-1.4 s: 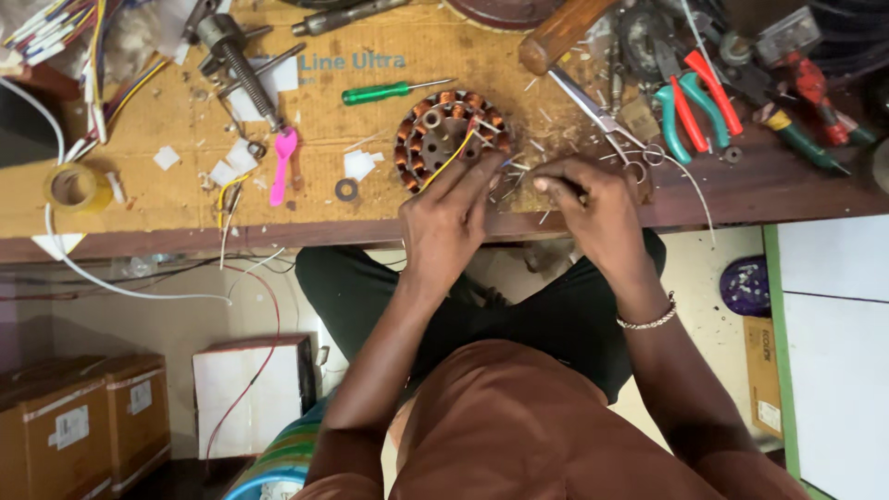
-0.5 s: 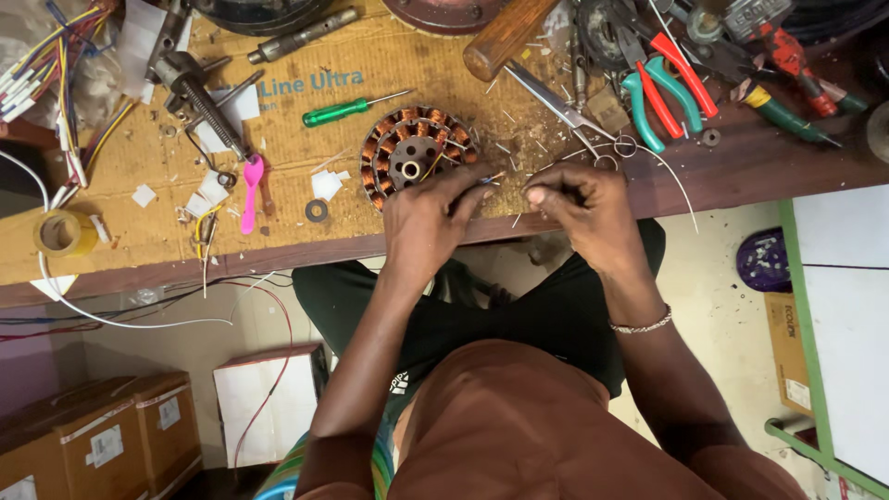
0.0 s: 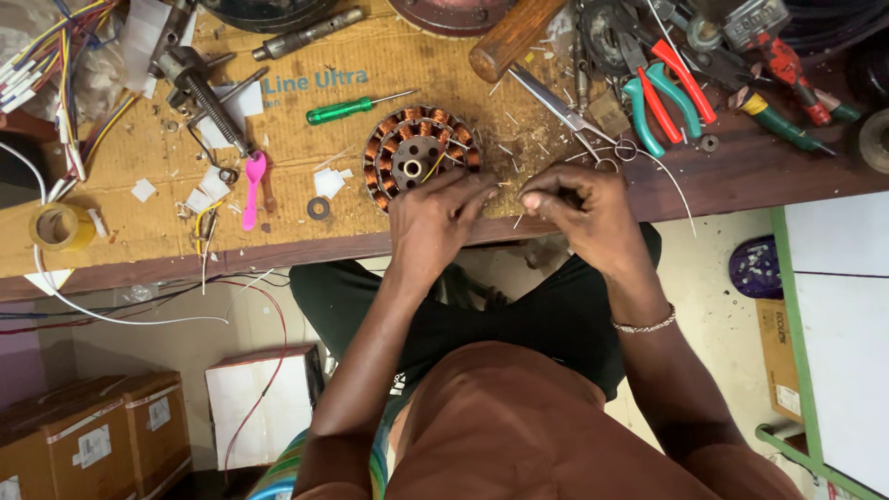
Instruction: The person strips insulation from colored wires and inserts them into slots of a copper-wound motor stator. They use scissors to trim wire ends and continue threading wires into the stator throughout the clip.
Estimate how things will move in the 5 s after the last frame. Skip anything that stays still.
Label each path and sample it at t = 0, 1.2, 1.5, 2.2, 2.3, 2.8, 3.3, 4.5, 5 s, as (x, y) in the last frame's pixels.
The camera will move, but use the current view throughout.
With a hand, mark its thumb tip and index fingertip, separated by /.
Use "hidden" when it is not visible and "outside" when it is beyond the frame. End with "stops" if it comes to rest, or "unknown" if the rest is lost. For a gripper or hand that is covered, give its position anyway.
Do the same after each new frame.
bunch of colored lead wires: (447, 176) (444, 179) (447, 181) (450, 182) (444, 179) (438, 178) (443, 184) (454, 201) (455, 193)
left hand: (487, 193)/(491, 174) (485, 196)/(482, 186) (480, 194)/(477, 187) (479, 201)/(480, 193) (476, 199)/(477, 188) (474, 202)/(473, 194) (473, 204)/(476, 195) (474, 198)/(474, 173) (476, 194)/(473, 170)
right hand: (527, 200)/(527, 196) (497, 159)/(497, 150) (506, 215)/(508, 203) (507, 172)/(506, 164) (502, 194)/(501, 184) (499, 203)/(500, 196) (503, 187)/(504, 175) (496, 180)/(495, 167) (493, 182)/(492, 169)

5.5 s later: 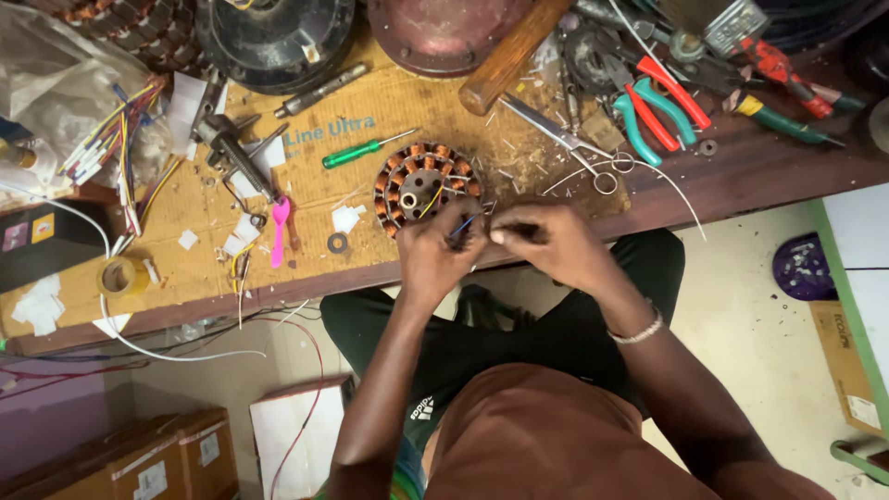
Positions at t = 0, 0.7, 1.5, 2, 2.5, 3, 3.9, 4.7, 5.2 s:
right hand: (495, 226)/(493, 212) (500, 200)/(502, 191) (493, 203)/(494, 192) (504, 202)/(505, 189) (512, 207)/(512, 196) (503, 215)/(499, 194) (504, 204)/(501, 195) (496, 199)/(498, 185) (499, 206)/(500, 191)

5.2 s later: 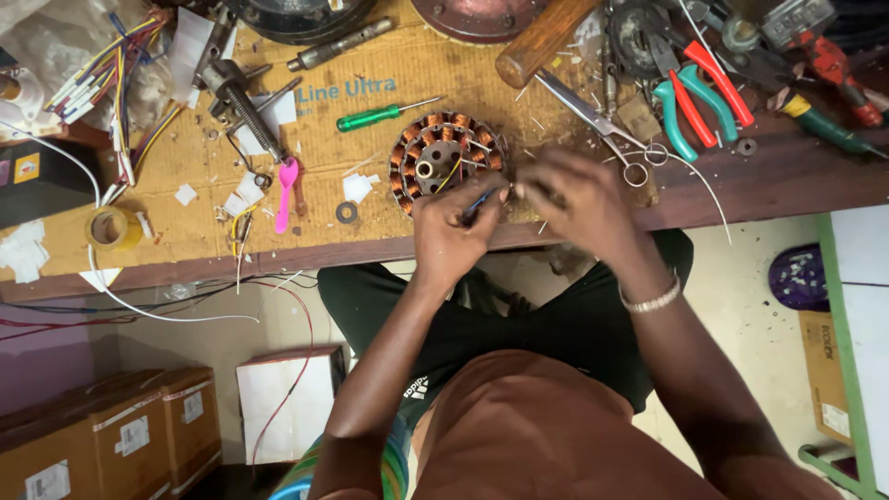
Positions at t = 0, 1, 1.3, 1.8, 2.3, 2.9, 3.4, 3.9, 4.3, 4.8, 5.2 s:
steel scissors: (603, 126) (603, 126) (603, 126) (603, 126) (603, 126) (603, 126) (603, 126) (603, 126) (603, 126) (606, 142) (689, 189)
left hand: (498, 195)/(500, 178) (505, 197)/(505, 181) (503, 199)/(501, 181) (502, 198)/(502, 181) (504, 197)/(501, 180) (507, 199)/(506, 190) (504, 194)/(501, 185) (497, 207)/(495, 198) (500, 216)/(498, 195) (499, 206)/(503, 191) (503, 202)/(501, 191)
right hand: (518, 189)/(522, 173) (521, 178)/(523, 167) (525, 201)/(527, 190) (524, 189)/(525, 177) (521, 191)/(526, 177) (525, 194)/(526, 184) (526, 196)/(528, 181) (563, 171)/(557, 186) (639, 186)/(653, 155) (653, 182)/(646, 144) (697, 191)/(698, 160)

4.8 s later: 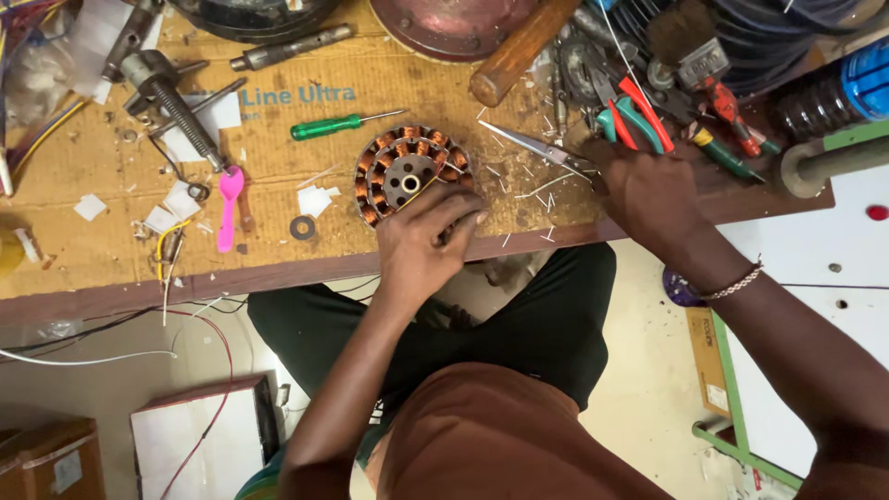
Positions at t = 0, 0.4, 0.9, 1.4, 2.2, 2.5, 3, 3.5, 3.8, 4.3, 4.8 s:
steel scissors: (556, 156) (627, 197) (495, 251) (500, 253) (527, 280) (556, 255) (589, 232) (523, 249) (527, 247) (525, 250) (558, 248)
left hand: (475, 215)/(479, 201) (478, 211)/(476, 200) (469, 216)/(466, 203) (471, 224)/(467, 213) (470, 213)/(464, 195) (457, 203)/(444, 172) (451, 211)/(458, 186) (486, 208)/(491, 194) (484, 211)/(484, 199) (481, 214)/(481, 203) (468, 192)/(461, 162)
right hand: (599, 191)/(592, 158) (636, 199)/(634, 172) (486, 316)/(494, 263) (491, 309)/(503, 272) (507, 328)/(510, 292) (538, 321)/(545, 259) (550, 311)/(544, 258) (511, 309)/(522, 259) (515, 304)/(527, 258) (518, 305)/(533, 264) (546, 309)/(554, 259)

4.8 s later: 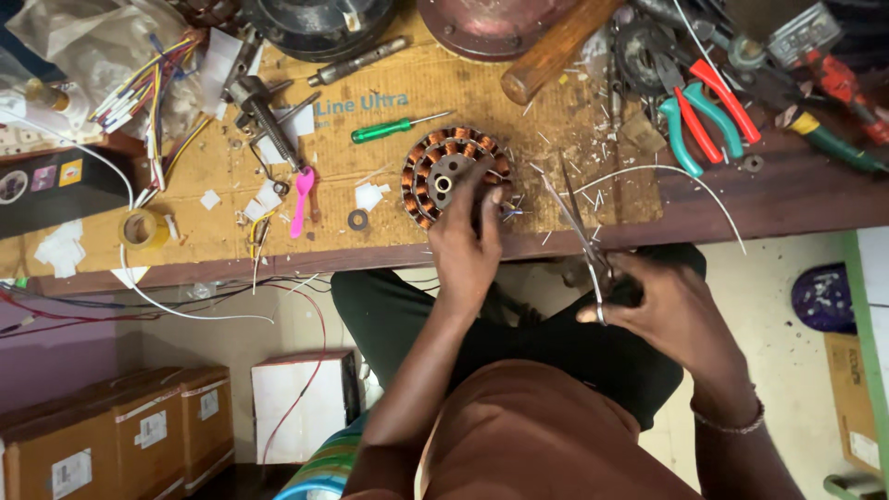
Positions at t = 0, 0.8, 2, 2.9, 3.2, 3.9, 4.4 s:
steel scissors: (589, 251) (569, 216) (551, 215) (608, 177) (612, 164) stops
bunch of colored lead wires: (483, 208) (476, 209) (485, 203) (484, 209) (464, 236) (438, 283) (428, 285)
left hand: (496, 189)/(488, 159) (501, 190)/(496, 169) (500, 185)/(497, 176) (503, 191)/(507, 172) (451, 246)/(433, 226) (448, 285)/(433, 276) (440, 291)/(434, 282)
right hand: (582, 316)/(600, 263) (572, 284)/(596, 221) (565, 278)/(586, 226) (636, 232)/(655, 185) (643, 213)/(660, 186) (453, 312)/(439, 292) (433, 304)/(422, 286)

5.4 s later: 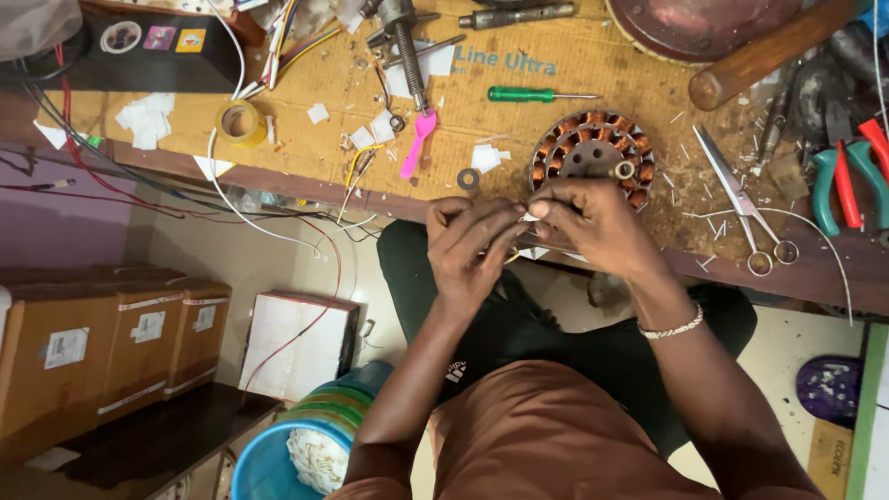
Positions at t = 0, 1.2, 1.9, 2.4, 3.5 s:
bunch of colored lead wires: (528, 229) (520, 230) (514, 241) (538, 232) (521, 232)
left hand: (521, 224)/(514, 211) (504, 245)/(494, 213) (496, 231)/(501, 239) (517, 250)/(516, 233) (493, 210)/(499, 245)
right hand: (534, 210)/(530, 216) (527, 226)/(522, 216) (523, 240)/(522, 229) (532, 241)/(529, 227) (531, 223)/(534, 216)

